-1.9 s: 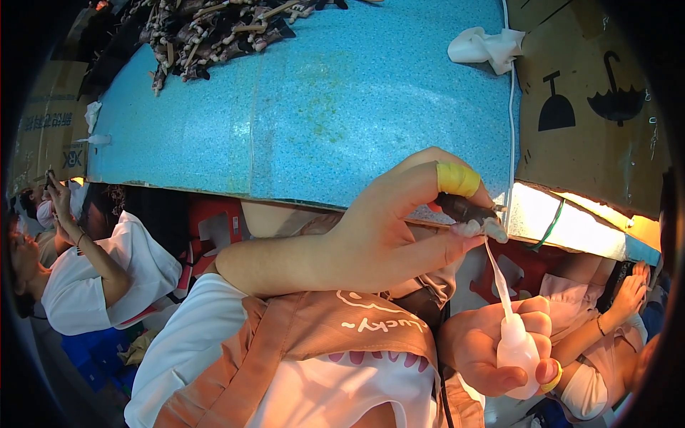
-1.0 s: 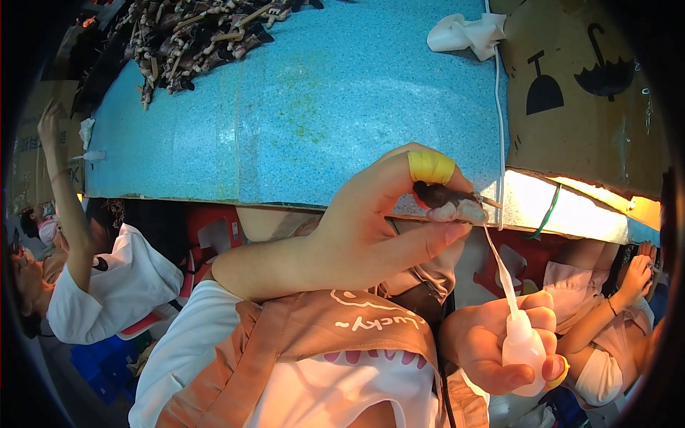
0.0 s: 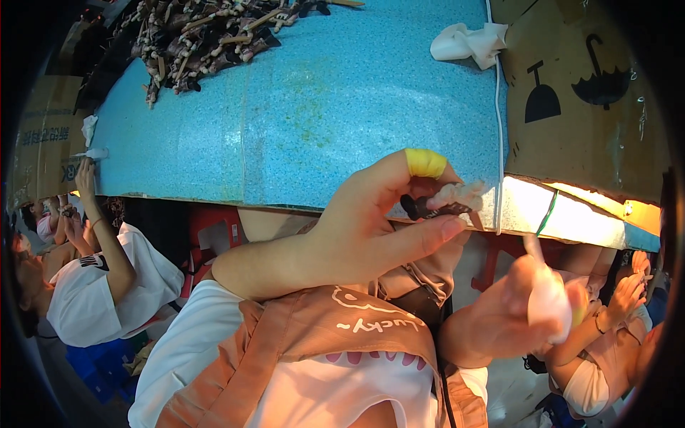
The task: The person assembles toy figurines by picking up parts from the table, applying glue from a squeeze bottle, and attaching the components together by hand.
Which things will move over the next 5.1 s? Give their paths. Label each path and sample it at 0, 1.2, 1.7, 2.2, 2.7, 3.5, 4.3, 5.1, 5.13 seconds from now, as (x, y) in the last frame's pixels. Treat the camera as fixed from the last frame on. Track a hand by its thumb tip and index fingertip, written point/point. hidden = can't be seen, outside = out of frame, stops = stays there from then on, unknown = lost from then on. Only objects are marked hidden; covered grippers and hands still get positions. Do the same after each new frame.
translucent glue squeeze bottle: (547, 303) (467, 127) stops
brown toy figurine with sword: (444, 203) (365, 153) (413, 206) (461, 247) (451, 249) (450, 248) (449, 255) (444, 261) (443, 261)
small gray figurine part: hidden hidden hidden (511, 247) (491, 251) (479, 254) (458, 268) (453, 270) (452, 270)
left hand: (443, 228)/(452, 178) (367, 176)/(361, 131) (405, 231)/(422, 194) (447, 271)/(464, 238) (446, 277)/(456, 236) (439, 268)/(457, 236) (428, 274)/(466, 239) (422, 265)/(455, 242) (422, 267)/(455, 242)
right hand: (549, 333)/(571, 285) (479, 176)/(514, 160) (571, 140)/(576, 134) (493, 261)/(520, 248) (478, 263)/(501, 258) (468, 264)/(493, 261) (464, 267)/(480, 268) (450, 270)/(466, 261) (450, 270)/(465, 261)

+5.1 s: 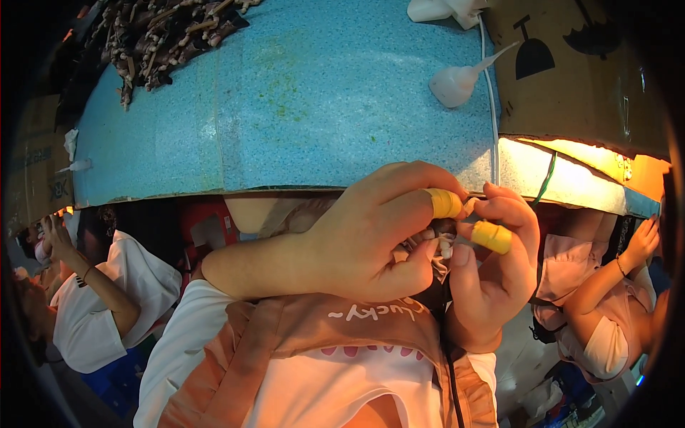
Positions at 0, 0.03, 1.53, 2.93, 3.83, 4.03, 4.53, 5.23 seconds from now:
brown toy figurine with sword: (441, 232) (440, 232) (446, 201) (459, 222) (456, 217) (469, 222) (446, 225) (451, 227)
small gray figurine part: (452, 241) (451, 241) (465, 176) hidden (481, 210) (480, 213) hidden hidden
left hand: (417, 238)/(451, 209) (418, 240)/(451, 210) (439, 222)/(451, 159) (430, 259)/(470, 179) (424, 247)/(456, 173) (432, 239)/(472, 229) (423, 239)/(455, 179) (430, 242)/(453, 182)
right hand: (449, 242)/(465, 231) (449, 242)/(465, 230) (426, 235)/(477, 173) (479, 227)/(485, 188) (497, 274)/(503, 219) (491, 253)/(500, 220) (405, 280)/(522, 212) (417, 295)/(531, 192)

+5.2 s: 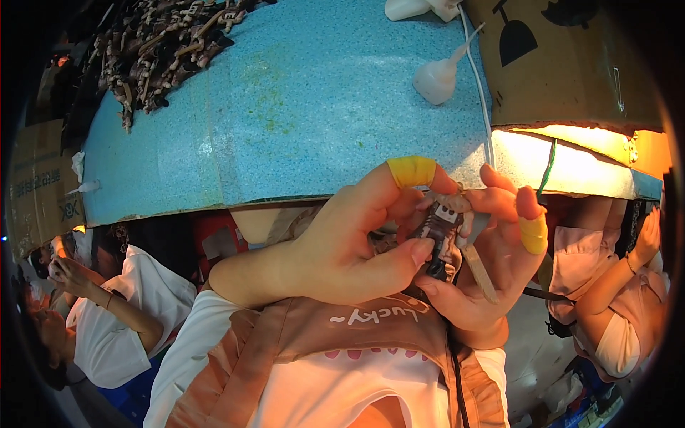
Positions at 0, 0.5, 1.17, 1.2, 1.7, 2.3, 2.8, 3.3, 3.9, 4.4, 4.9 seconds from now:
brown toy figurine with sword: (442, 230) (452, 219) (432, 232) (431, 232) (432, 235) (438, 246) (436, 247) (431, 237) (433, 238) (432, 222) (428, 215)
left hand: (422, 247)/(442, 183) (422, 246)/(447, 155) (426, 263)/(453, 144) (425, 263)/(453, 145) (419, 266)/(453, 146) (418, 243)/(479, 188) (420, 250)/(471, 183) (414, 238)/(468, 170) (411, 239)/(472, 179) (415, 244)/(453, 175) (420, 237)/(444, 151)
right hand: (413, 301)/(525, 188) (427, 254)/(539, 178) (434, 243)/(525, 236) (433, 243)/(525, 237) (437, 245)/(530, 228) (445, 249)/(509, 182) (446, 247)/(480, 197) (439, 256)/(482, 181) (448, 242)/(472, 194) (449, 241)/(479, 190) (445, 239)/(470, 192)

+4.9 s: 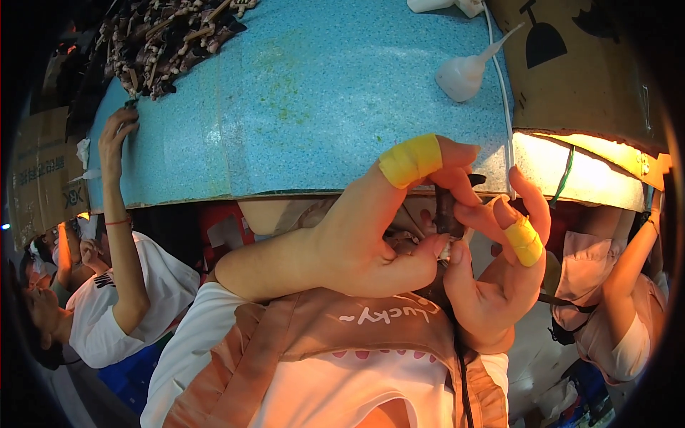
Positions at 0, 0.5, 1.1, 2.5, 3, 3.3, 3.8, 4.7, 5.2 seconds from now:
translucent glue squeeze bottle: (461, 78) (461, 78) (461, 78) (461, 78) (461, 78) (461, 78) (461, 78) (461, 78) (489, 99)
brown toy figurine with sword: (447, 216) (450, 219) (458, 220) (472, 228) (474, 240) (472, 241) (453, 253) (321, 3) outside
left hand: (437, 239)/(470, 150) (436, 247)/(449, 132) (440, 203)/(458, 137) (461, 279)/(479, 179) (456, 297)/(484, 189) (453, 294)/(481, 190) (426, 320)/(461, 194) outside (385, 61)/(357, 22)
right hand: (462, 242)/(493, 195) (463, 251)/(492, 198) (474, 234)/(498, 214) (449, 296)/(498, 185) (449, 300)/(496, 195) (446, 303)/(494, 195) (426, 313)/(492, 199) (448, 188)/(484, 136) (459, 114)/(475, 80)

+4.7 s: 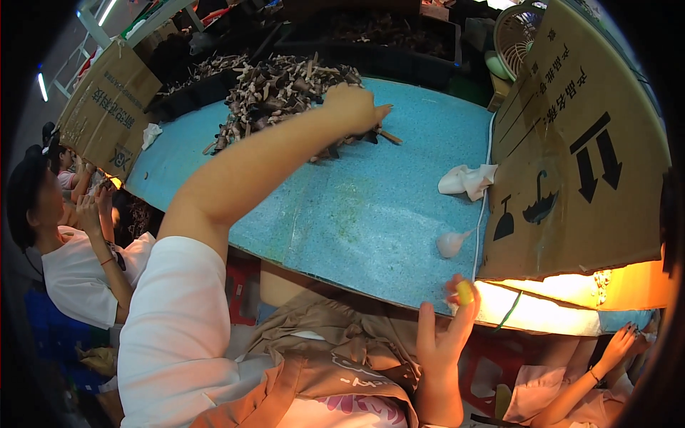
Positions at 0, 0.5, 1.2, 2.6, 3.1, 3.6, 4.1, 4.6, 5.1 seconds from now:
translucent glue squeeze bottle: (451, 244) (462, 259) (463, 394) (454, 381) (461, 383) (459, 378) (455, 375) (460, 306) (446, 260)
brown toy figurine with sword: (391, 167) (380, 121) stops
brown toy figurine with sword: hidden (401, 201) (435, 310) (435, 308) (432, 303) (431, 302) (432, 301) (395, 270) (380, 266)
left hand: (385, 123)/(361, 105) (414, 225)/(408, 194) (430, 331)/(447, 305) (428, 321)/(442, 299) (422, 318)/(440, 294) (422, 319)/(439, 291) (424, 319)/(437, 290) (399, 293)/(406, 263) (378, 278)/(385, 251)
right hand: (425, 309)/(455, 280) (445, 265)/(461, 246) (466, 414)/(487, 401) (458, 406)/(467, 397) (466, 407)/(473, 400) (465, 400)/(471, 394) (454, 397)/(470, 389) (448, 315)/(466, 293) (487, 296)/(508, 289)

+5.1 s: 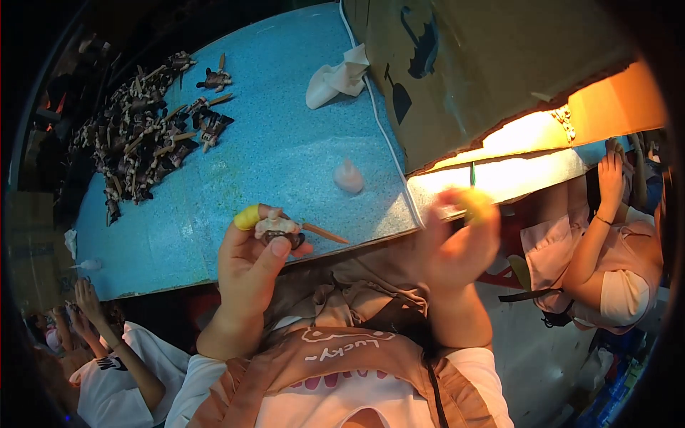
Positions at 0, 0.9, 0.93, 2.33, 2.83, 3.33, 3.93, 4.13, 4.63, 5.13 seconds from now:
brown toy figurine with sword: (279, 230) (376, 274) (376, 272) (367, 268) (380, 263) (377, 269) (380, 259) (378, 266) stops
small gray figurine part: hidden (421, 252) (416, 256) (380, 274) (383, 274) (386, 275) hidden hidden hidden hidden
left hand: (283, 245)/(277, 209) (379, 293)/(383, 255) (379, 295)/(383, 256) (358, 282)/(376, 245) (359, 272)/(375, 244) (359, 277)/(377, 247) (370, 295)/(375, 231) (374, 309)/(377, 238) (377, 310)/(372, 235) (375, 311)/(371, 237)
right hand: (430, 193)/(451, 173) (418, 263)/(427, 240) (410, 263)/(421, 243) (389, 277)/(401, 258) (387, 269)/(395, 257) (388, 272)/(393, 251) (368, 295)/(388, 225) (373, 307)/(391, 230) (379, 307)/(392, 231) (376, 316)/(392, 236)

